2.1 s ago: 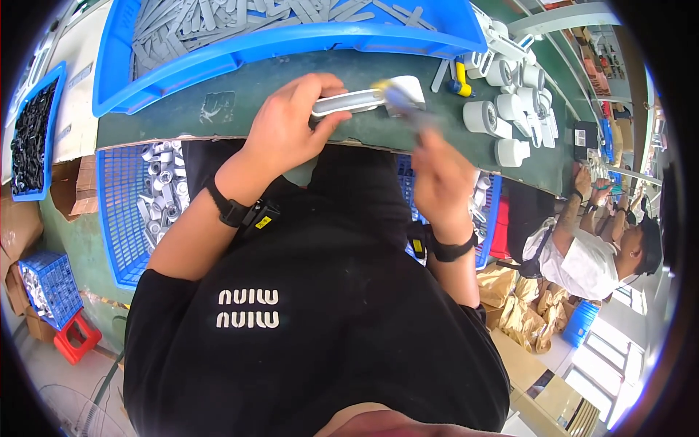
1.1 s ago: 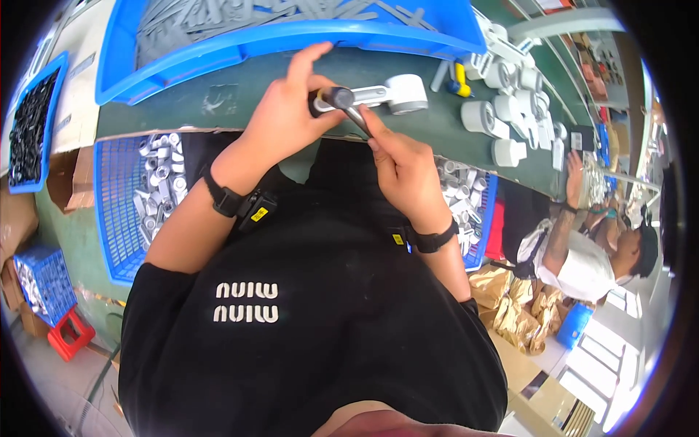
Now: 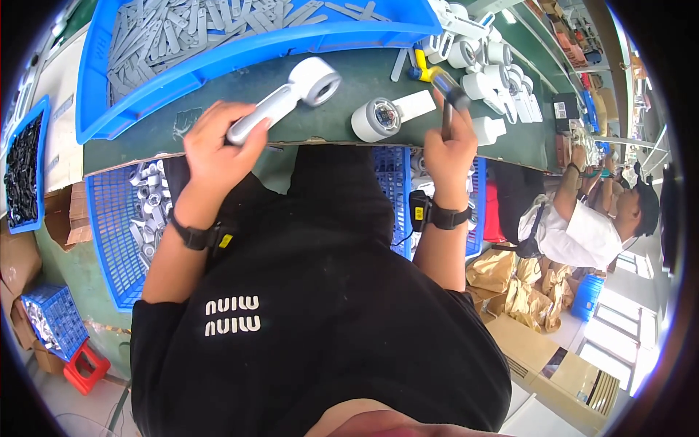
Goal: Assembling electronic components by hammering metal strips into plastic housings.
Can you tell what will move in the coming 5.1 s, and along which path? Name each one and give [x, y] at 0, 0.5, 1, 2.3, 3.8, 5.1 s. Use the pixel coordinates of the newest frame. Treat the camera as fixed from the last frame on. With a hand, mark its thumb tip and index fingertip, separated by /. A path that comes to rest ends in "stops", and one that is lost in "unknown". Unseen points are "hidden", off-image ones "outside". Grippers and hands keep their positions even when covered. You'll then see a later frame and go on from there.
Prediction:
small mallet with yellow and black head: [448, 107] [423, 95] [400, 84] [389, 85] [393, 67] [356, 86]
white plastic housing with round head: [284, 101] [117, 218] [167, 253] hidden hidden hidden
white plastic housing with round head: [391, 115] [379, 120] [321, 116] [302, 115] [302, 115] [293, 114]
flat gray metal strip: hidden hidden hidden hidden [335, 107] [318, 112]
left hand: [260, 122]/[250, 110] [102, 230]/[112, 224] [168, 252]/[169, 257] outside [304, 120]/[311, 116] [304, 120]/[298, 117]
right hand: [435, 129]/[436, 97] [416, 120]/[423, 88] [382, 109]/[383, 113] [372, 109]/[364, 96] [367, 90]/[349, 86] [338, 109]/[342, 110]

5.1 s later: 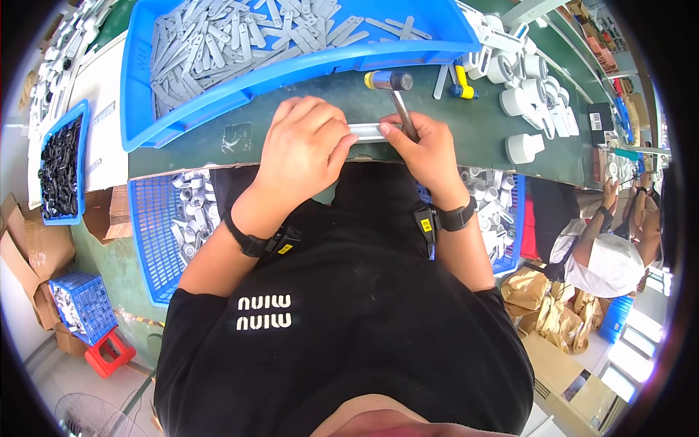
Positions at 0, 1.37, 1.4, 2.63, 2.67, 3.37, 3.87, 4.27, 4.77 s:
small mallet with yellow and black head: [399, 105] [450, 154] [434, 146] [406, 117] [398, 122] [399, 118] [436, 125] [374, 126] [453, 130]
white plastic housing with round head: [339, 132] [349, 130] [349, 130] [368, 118] [367, 117] [363, 119] [365, 120] [357, 124] [363, 122]
flat gray metal strip: [363, 130] [378, 131] [378, 131] [353, 117] [352, 117] [350, 119] [341, 123] [333, 128] [340, 125]
left hand: [350, 139]/[344, 136] [366, 139]/[355, 138] [366, 139]/[356, 137] [346, 131]/[350, 117] [346, 132]/[349, 118] [349, 130]/[349, 119] [352, 130]/[331, 97] [353, 133]/[330, 102] [354, 133]/[330, 105]
right hand: [382, 127]/[385, 128] [440, 175]/[447, 140] [443, 174]/[453, 140] [440, 153]/[451, 111] [427, 151]/[430, 111] [414, 150]/[407, 109] [410, 154]/[408, 114] [406, 157]/[397, 119] [425, 160]/[428, 122]

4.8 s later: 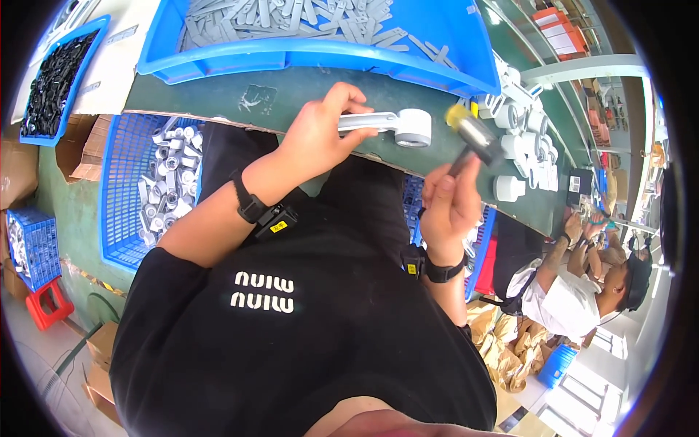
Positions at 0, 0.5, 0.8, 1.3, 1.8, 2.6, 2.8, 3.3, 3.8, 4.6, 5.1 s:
small mallet with yellow and black head: [466, 153] [395, 146] [402, 137] [396, 133] [394, 134] [455, 128] [463, 133] [460, 136] [465, 142] [468, 117] [447, 106]
white plastic housing with round head: [386, 123] [382, 122] [384, 122] [382, 123] [386, 127] [366, 84] [348, 93] [363, 103] [363, 103] [369, 108] [362, 114]
flat gray metal strip: hidden hidden hidden hidden hidden hidden hidden hidden hidden [401, 113] [386, 113]
left hand: [370, 131]/[358, 99] [370, 132]/[358, 96] [367, 133]/[359, 93] [368, 131]/[350, 81] [369, 134]/[364, 99] [389, 101]/[401, 58] [391, 127]/[412, 107] [323, 8]/[320, 2] [320, 3]/outside [374, 112]/[396, 77] [371, 120]/[381, 81]
right hand: [433, 173]/[448, 140] [410, 176]/[410, 141] [415, 169]/[416, 135] [399, 169]/[400, 131] [408, 166]/[411, 130] [447, 148]/[458, 122] [451, 153]/[462, 126] [445, 156]/[459, 126] [443, 156]/[460, 130] [435, 122]/[430, 121] [414, 118]/[413, 120]

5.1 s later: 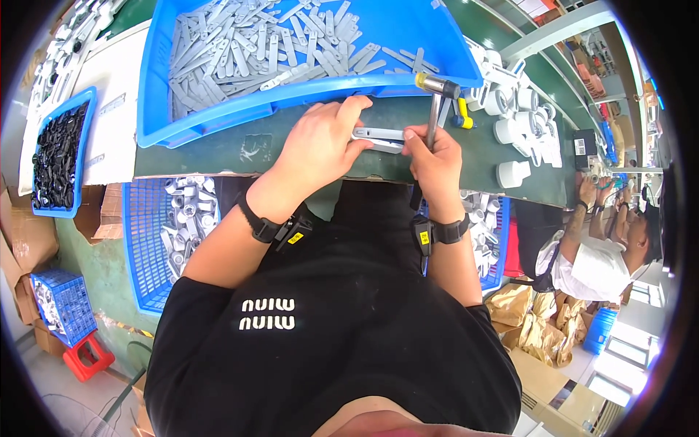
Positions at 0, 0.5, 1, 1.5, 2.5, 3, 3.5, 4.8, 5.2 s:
small mallet with yellow and black head: [435, 111] [422, 115] [408, 117] [402, 120] [420, 155] [440, 158] [460, 145] [405, 150] [417, 175]
white plastic housing with round head: [356, 140] [358, 138] [357, 135] [347, 136] [352, 137] [376, 140] [378, 137] [373, 142] [376, 143]
flat gray metal strip: [379, 133] [380, 136] [377, 136] [384, 139] [388, 139] [378, 160] [363, 145] [353, 153] [354, 153]
left hand: [366, 143]/[367, 105] [368, 145]/[358, 137] [366, 143]/[357, 136] [375, 151]/[376, 140] [380, 149]/[374, 145] [365, 169]/[386, 167] [355, 163]/[357, 145] [360, 161]/[333, 126] [360, 161]/[331, 123]
right hand: [407, 131]/[406, 132] [402, 137]/[402, 138] [396, 140]/[396, 137] [396, 141]/[395, 139] [435, 185]/[433, 156] [441, 187]/[443, 157] [449, 179]/[456, 142] [418, 184]/[409, 148] [408, 197]/[408, 165]

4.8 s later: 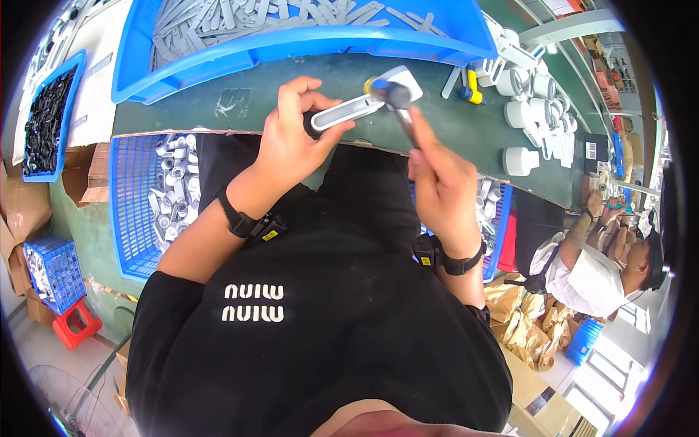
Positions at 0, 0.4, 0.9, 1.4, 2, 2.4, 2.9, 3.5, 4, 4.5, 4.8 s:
small mallet with yellow and black head: [402, 115] [413, 143] [368, 122] [425, 105] [540, 155] [406, 114] [463, 110] [427, 91] [472, 105] [481, 113] [480, 116]
white plastic housing with round head: [367, 104] [370, 105] [368, 103] [370, 104] [309, 124] [150, 199] hidden hidden hidden hidden hidden
white plastic housing with round head: [520, 161] [520, 161] [520, 161] [520, 161] [518, 162] [416, 130] [384, 120] [364, 103] stops
flat gray metal strip: [342, 113] [344, 113] [335, 116] [343, 112] [272, 127] hidden hidden hidden hidden hidden hidden
left hand: [350, 123]/[321, 81] [351, 123]/[319, 77] [349, 126]/[317, 75] [349, 124]/[328, 81] [262, 131]/[263, 114] [137, 193]/[139, 192] [191, 220]/[193, 220] [105, 110]/[112, 101] outside [265, 4]/outside outside
right hand: [414, 155]/[407, 111] [400, 168]/[402, 129] [394, 159]/[383, 122] [422, 149]/[431, 109] [516, 165]/[546, 156] [390, 144]/[433, 101] [433, 143]/[439, 116] [426, 111]/[422, 111] [444, 117]/[443, 114] [452, 121]/[448, 118] [446, 125]/[443, 118]

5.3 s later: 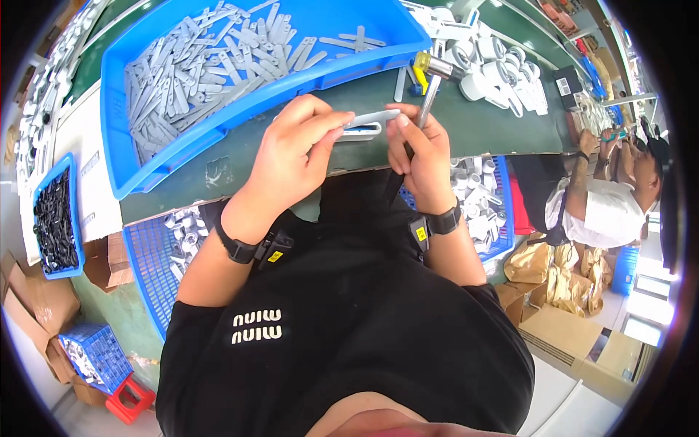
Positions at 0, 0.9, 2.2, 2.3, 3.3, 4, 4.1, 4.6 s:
small mallet with yellow and black head: [430, 94] [391, 95] [379, 97] [381, 97] [380, 95] [381, 95] [387, 96] [403, 134]
white plastic housing with round head: [339, 132] [324, 134] [326, 132] [328, 132] [321, 129] stops
flat gray metal strip: [372, 117] [345, 129] [351, 127] [353, 127] [358, 125] [367, 125] stops
left hand: [334, 129]/[350, 118] [334, 140]/[332, 114] [338, 137]/[342, 120] [338, 136]/[343, 121] [341, 137]/[351, 129] [353, 137]/[363, 124] stops
right hand: [397, 115]/[392, 116] [375, 124]/[378, 125] [371, 126]/[373, 123] [370, 126]/[372, 124] [366, 126]/[371, 124] [372, 124]/[375, 117] [387, 127]/[388, 109] [423, 170]/[414, 133]

